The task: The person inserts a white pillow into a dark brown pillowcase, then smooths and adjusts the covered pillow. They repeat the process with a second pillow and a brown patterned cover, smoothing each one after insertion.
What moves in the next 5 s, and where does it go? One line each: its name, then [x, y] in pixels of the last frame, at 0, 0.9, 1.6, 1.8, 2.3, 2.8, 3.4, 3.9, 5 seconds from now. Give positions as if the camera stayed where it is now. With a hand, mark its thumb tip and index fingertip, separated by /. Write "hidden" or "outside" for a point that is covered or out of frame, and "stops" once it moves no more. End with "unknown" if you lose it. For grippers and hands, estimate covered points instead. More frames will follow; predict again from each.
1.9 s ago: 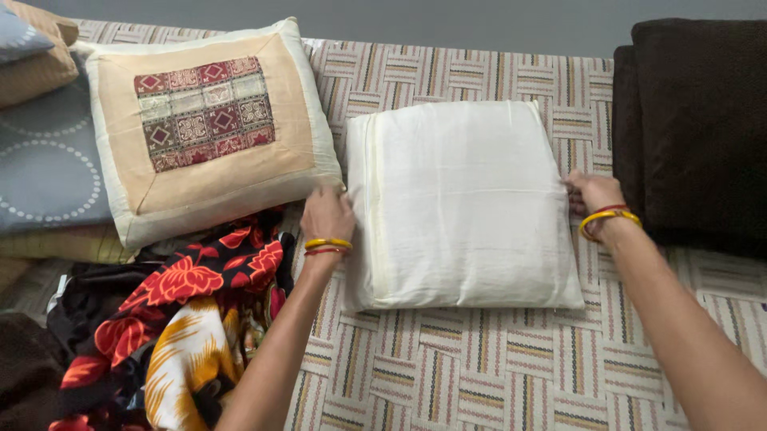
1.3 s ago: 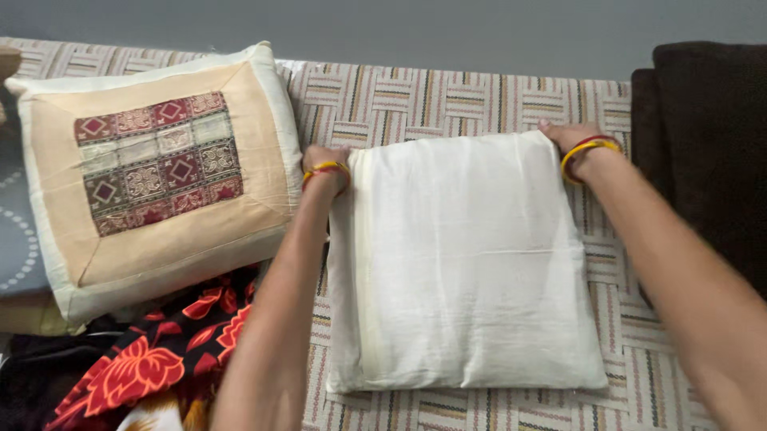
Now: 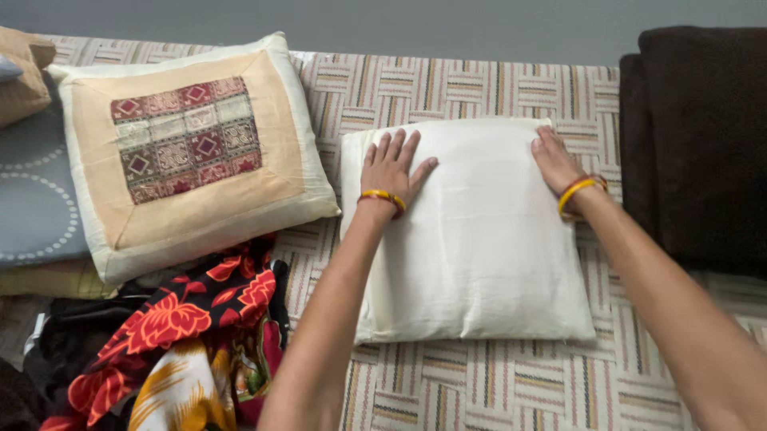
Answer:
cream cushion with patchwork front and white back: [465, 227] [454, 229] [457, 232] [453, 230] [454, 232] [455, 229] [453, 230] [455, 229] [443, 239]
left hand: [433, 161]/[411, 131] [462, 205]/[445, 162] [443, 224]/[425, 188] [443, 225]/[425, 189] [440, 224]/[419, 187] [378, 238]/[345, 220] [378, 238]/[345, 218] [377, 237]/[344, 216] [437, 295]/[424, 253]
right hand: [527, 137]/[540, 123] [534, 190]/[554, 168] [457, 260]/[461, 215] [493, 206]/[504, 169] [548, 260]/[575, 229] [360, 214]/[345, 190] [405, 140]/[425, 111] [529, 135]/[536, 122] [487, 280]/[495, 241]

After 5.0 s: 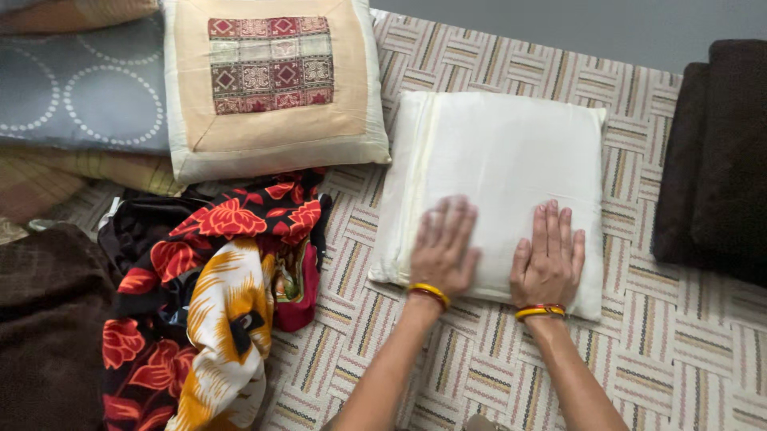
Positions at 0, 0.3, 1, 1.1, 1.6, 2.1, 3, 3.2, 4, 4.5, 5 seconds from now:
cream cushion with patchwork front and white back: [494, 198] [501, 200] [497, 199] [496, 198] [506, 202] [568, 148] [511, 197] stops
left hand: [478, 247]/[474, 206] [414, 230]/[409, 195] [486, 177]/[480, 142] [487, 176]/[482, 140] [418, 120]/[391, 154] [352, 48]/[423, 76] [500, 121]/[487, 96] [480, 115]/[460, 93] [560, 195]/[549, 151] [513, 202]/[504, 161] [411, 210]/[396, 182]
right hand: [527, 242]/[542, 208] [591, 264]/[607, 234] [550, 120]/[558, 109] [575, 117]/[582, 111] [641, 160]/[612, 166] outside/[719, 111] [542, 118]/[549, 94] [585, 125]/[595, 104] [558, 202]/[571, 170] [555, 208]/[567, 174] [612, 243]/[631, 219]

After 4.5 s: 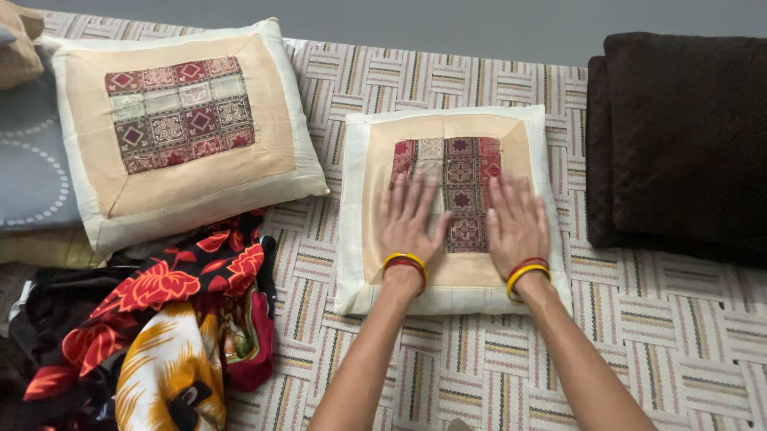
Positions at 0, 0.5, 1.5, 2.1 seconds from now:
left hand: [449, 211]/[433, 172] [353, 235]/[333, 208] [414, 232]/[391, 200] [426, 203]/[408, 165]
right hand: [490, 210]/[495, 176] [548, 234]/[562, 208] [547, 236]/[562, 209] [488, 159]/[486, 131]

